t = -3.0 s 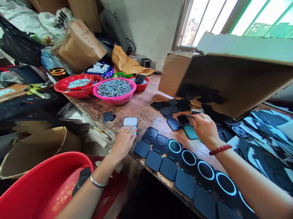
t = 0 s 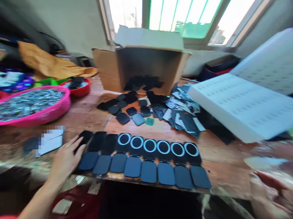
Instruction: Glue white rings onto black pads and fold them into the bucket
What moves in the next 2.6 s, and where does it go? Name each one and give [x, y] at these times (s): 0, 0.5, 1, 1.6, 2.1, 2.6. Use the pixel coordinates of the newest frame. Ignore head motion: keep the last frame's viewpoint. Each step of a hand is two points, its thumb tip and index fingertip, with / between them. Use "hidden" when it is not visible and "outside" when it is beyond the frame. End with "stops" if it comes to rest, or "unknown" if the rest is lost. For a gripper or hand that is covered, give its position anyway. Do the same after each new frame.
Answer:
translucent white glue bottle: [266, 163] [215, 153] [160, 142] [110, 127] [80, 127] [79, 124]
left hand: [83, 145]/[86, 139] [90, 146]/[91, 140] [109, 160]/[109, 149] [102, 157]/[101, 145] [84, 152]/[85, 144] [82, 150]/[84, 144]

